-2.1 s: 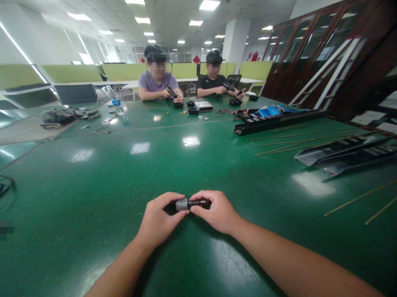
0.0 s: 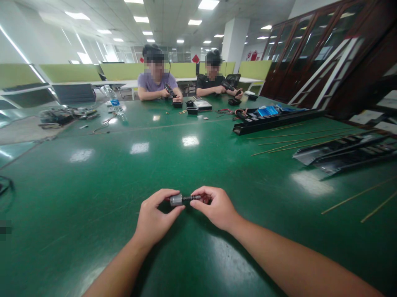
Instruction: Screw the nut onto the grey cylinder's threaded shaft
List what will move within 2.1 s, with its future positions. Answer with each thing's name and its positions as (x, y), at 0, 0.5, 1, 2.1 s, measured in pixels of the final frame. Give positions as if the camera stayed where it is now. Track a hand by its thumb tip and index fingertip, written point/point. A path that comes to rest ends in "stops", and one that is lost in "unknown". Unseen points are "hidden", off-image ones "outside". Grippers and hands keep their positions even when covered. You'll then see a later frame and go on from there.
grey metal cylinder with threaded shaft: (177, 200) (176, 200) (174, 198) (169, 196)
left hand: (181, 205)/(179, 195) (181, 204)/(178, 193) (179, 204)/(176, 193) (176, 200)/(170, 190)

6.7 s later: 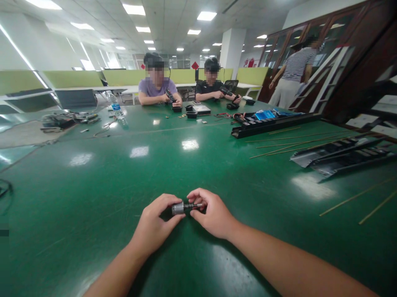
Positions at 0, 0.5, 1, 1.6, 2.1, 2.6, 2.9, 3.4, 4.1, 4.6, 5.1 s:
grey metal cylinder with threaded shaft: (179, 209) (179, 209) (179, 209) (179, 209) (178, 209) (177, 209) (177, 209) (175, 207) (173, 205) (171, 204) (170, 203)
dark coil spring: (191, 206) (192, 207) (192, 207) (192, 206) (192, 206) (193, 205) (194, 204) (194, 203) (196, 201) stops
left hand: (181, 213)/(181, 204) (182, 214)/(182, 204) (181, 214)/(181, 204) (181, 214)/(181, 204) (181, 213)/(181, 204) (180, 213)/(181, 203) (180, 213)/(181, 203) (179, 213)/(180, 202) (176, 210)/(176, 200) stops
right hand: (193, 213)/(187, 201) (190, 214)/(185, 206) (187, 213)/(184, 207) (187, 212)/(185, 208) (187, 213)/(186, 208) (187, 211)/(187, 207) (187, 211)/(187, 207) (188, 209)/(188, 207) (189, 205)/(190, 204) stops

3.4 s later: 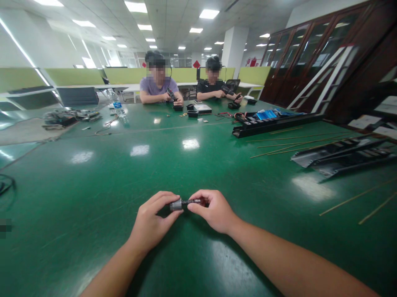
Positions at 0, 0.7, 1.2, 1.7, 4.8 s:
right hand: (189, 207)/(188, 205) (190, 203)/(190, 202) (191, 202)/(191, 200) (191, 201)/(192, 199) (189, 230)/(182, 222)

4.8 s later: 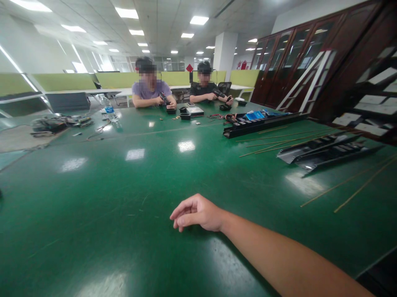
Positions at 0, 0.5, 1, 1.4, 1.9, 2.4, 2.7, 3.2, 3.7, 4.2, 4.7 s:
grey metal cylinder with threaded shaft: hidden hidden (128, 210) (167, 208) (169, 209) (168, 209) (169, 210) (168, 209) (168, 209) stops
right hand: (177, 226)/(172, 220) (178, 227)/(171, 219) (179, 212)/(176, 200) (188, 208)/(180, 193) (182, 213)/(178, 202) (179, 214)/(175, 206) (178, 213)/(175, 207) (178, 212)/(175, 207) (178, 212)/(176, 207) (178, 209)/(177, 206) (178, 208)/(177, 205)

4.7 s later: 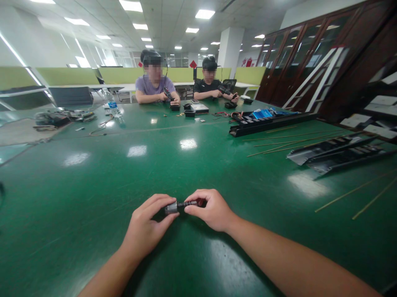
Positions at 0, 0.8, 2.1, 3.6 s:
grey metal cylinder with threaded shaft: (172, 208) (171, 207) (168, 205) (165, 203)

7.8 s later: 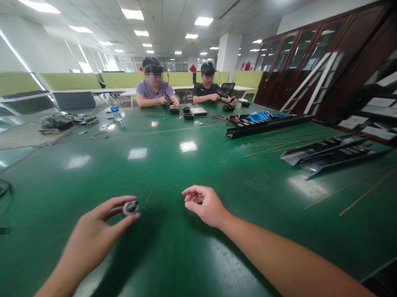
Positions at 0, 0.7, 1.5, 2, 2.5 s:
grey metal cylinder with threaded shaft: (130, 208) (168, 208) stops
left hand: (147, 211)/(144, 197) (172, 212)/(171, 201) stops
right hand: (185, 206)/(182, 197) (184, 214)/(179, 198) (181, 213)/(177, 206) stops

